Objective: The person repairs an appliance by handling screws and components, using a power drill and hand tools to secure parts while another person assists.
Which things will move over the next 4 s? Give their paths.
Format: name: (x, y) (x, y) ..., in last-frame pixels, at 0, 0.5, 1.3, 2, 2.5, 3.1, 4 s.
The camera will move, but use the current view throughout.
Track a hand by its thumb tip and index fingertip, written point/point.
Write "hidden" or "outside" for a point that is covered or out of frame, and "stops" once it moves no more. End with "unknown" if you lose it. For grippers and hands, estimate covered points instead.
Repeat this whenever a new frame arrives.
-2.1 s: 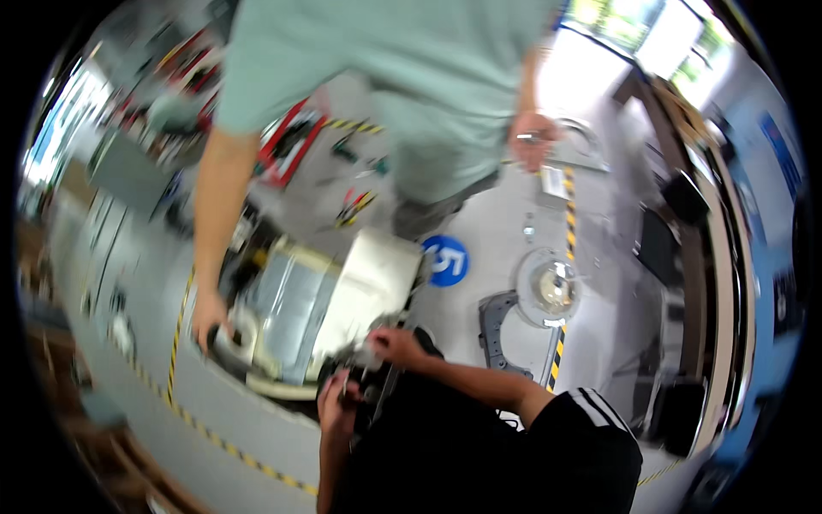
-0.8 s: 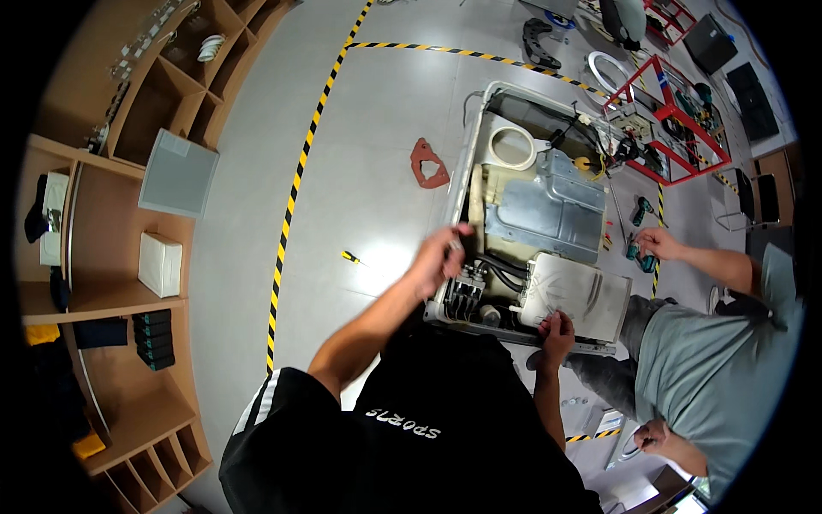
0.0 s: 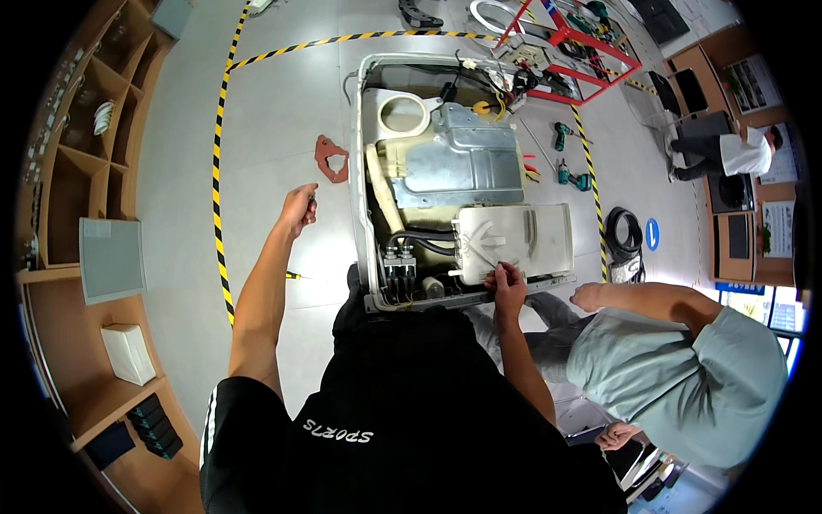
handful of metal bolts: (311, 203) hidden hidden (370, 244) (371, 242) (369, 243) (358, 234)
silver bolt with washer: (498, 266) (490, 248) (494, 209) (480, 198) (475, 201) hidden hidden
left hand: (313, 190)/(319, 195) (345, 233)/(355, 229) (377, 239)/(385, 239) (382, 239)/(387, 241) (382, 239)/(387, 240) (380, 235)/(385, 239) (373, 227)/(378, 236)
right hand: (500, 268)/(499, 265) (492, 250)/(494, 246) (492, 211)/(495, 205) (485, 201)/(481, 198) (475, 202)/(483, 200) (478, 202)/(482, 199) (470, 192)/(465, 191)

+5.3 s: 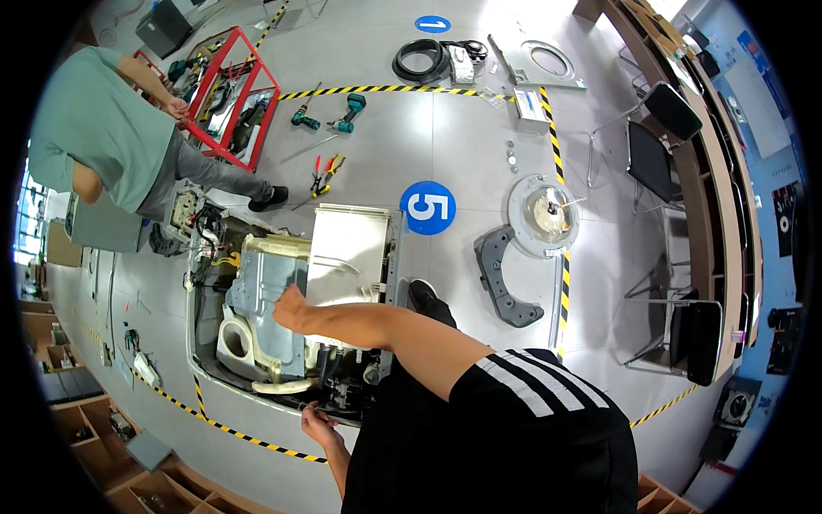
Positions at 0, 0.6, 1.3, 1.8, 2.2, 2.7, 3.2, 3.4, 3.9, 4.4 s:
left hand: (307, 407)/(316, 402) (308, 406)/(318, 402) (311, 407)/(319, 403) (315, 403)/(324, 401) (321, 403)/(329, 398) (323, 399)/(331, 397) (321, 399)/(331, 397) (315, 399)/(329, 397) (306, 407)/(327, 399) (308, 405)/(327, 396)
right hand: (289, 317)/(290, 319) (295, 316)/(293, 317) (296, 313)/(293, 316) (302, 304)/(301, 305) (301, 307)/(303, 308) (300, 298)/(301, 291) (307, 292)/(301, 287) (309, 293)/(305, 289) (315, 298)/(310, 297) (315, 301)/(313, 291)

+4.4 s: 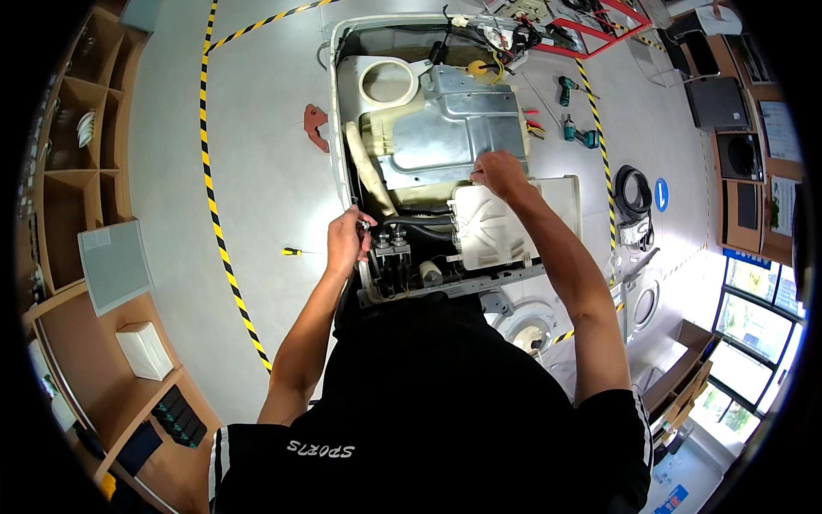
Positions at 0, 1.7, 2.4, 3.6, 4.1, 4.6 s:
handful of metal bolts: (362, 226) hidden (343, 251) (327, 346) (341, 346) (372, 352)
silver bolt with washer: (474, 173) (439, 189) (515, 228) (539, 243) (546, 232) (536, 253)
left hand: (353, 205)/(373, 225) (363, 206)/(372, 232) (341, 230)/(354, 240) (313, 330)/(331, 342) (333, 332)/(343, 341) (366, 349)/(375, 341)
right hand: (473, 178)/(481, 173) (440, 197)/(453, 194) (519, 231)/(520, 221) (543, 244)/(538, 239) (549, 226)/(545, 229) (544, 252)/(536, 245)

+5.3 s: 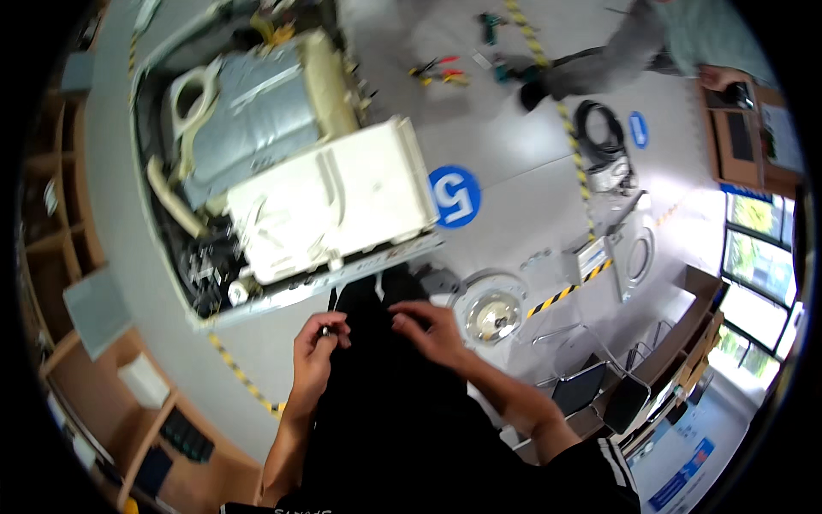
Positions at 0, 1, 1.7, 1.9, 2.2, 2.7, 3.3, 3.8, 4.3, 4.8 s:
handful of metal bolts: (326, 332) (315, 317) (285, 334) (254, 336) (196, 332) (167, 298) (164, 238) stops
silver bolt with washer: hidden (516, 180) (374, 265) (319, 278) (272, 284) (294, 264) (228, 210) (228, 196) stops
left hand: (334, 336)/(342, 318) (298, 297)/(326, 289) (275, 332)/(289, 300) (244, 319)/(257, 308) (194, 309)/(207, 317) (173, 296)/(179, 289) (166, 243)/(175, 240) stops
right hand: (396, 320)/(394, 308) (526, 183)/(513, 173) (371, 275)/(371, 257) (322, 283)/(319, 268) (278, 287)/(281, 270) (297, 268)/(305, 260) (227, 221)/(233, 208) (228, 201)/(231, 194) stops

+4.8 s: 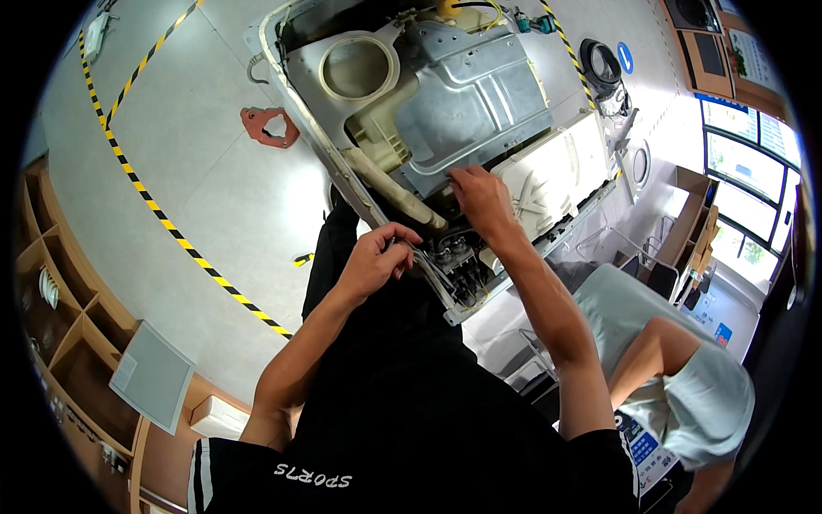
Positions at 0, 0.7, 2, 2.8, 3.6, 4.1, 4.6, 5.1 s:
handful of metal bolts: (389, 243) (388, 240) (405, 226) (418, 223) (383, 243) (403, 265) (395, 276) (406, 283)
silver bolt with washer: (451, 179) (451, 180) (428, 219) (434, 219) (480, 84) (482, 79) (485, 81) (505, 100)
left hand: (405, 248)/(417, 244) (403, 247)/(416, 241) (419, 232)/(420, 216) (438, 244)/(436, 214) (398, 248)/(408, 230) (420, 272)/(424, 257) (406, 283)/(418, 270) (410, 291)/(427, 276)
right hand: (449, 184)/(458, 179) (448, 181)/(459, 178) (436, 231)/(436, 212) (447, 226)/(437, 219) (478, 86)/(477, 79) (483, 74)/(483, 69) (490, 77)/(490, 72) (505, 100)/(506, 95)

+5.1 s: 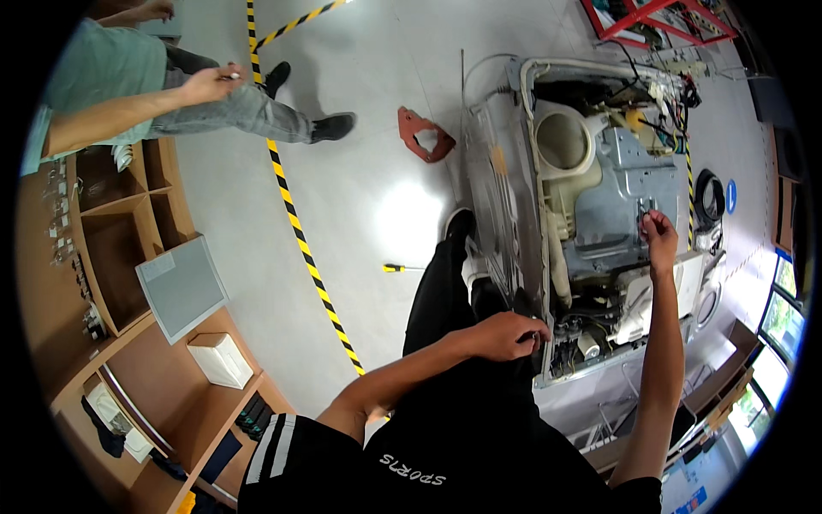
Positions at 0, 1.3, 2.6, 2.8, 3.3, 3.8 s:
handful of metal bolts: (527, 337) (535, 311) (533, 276) (531, 278) stops
silver bolt with washer: (646, 216) (646, 242) (640, 259) (637, 257) (669, 214) (670, 178)
left hand: (529, 344)/(545, 338) (544, 317)/(557, 306) (543, 279)/(551, 271) stops
right hand: (647, 216)/(648, 212) (646, 244)/(646, 238) (643, 267)/(647, 260) (638, 265)/(641, 257) (667, 217)/(670, 213) (673, 184)/(678, 179)

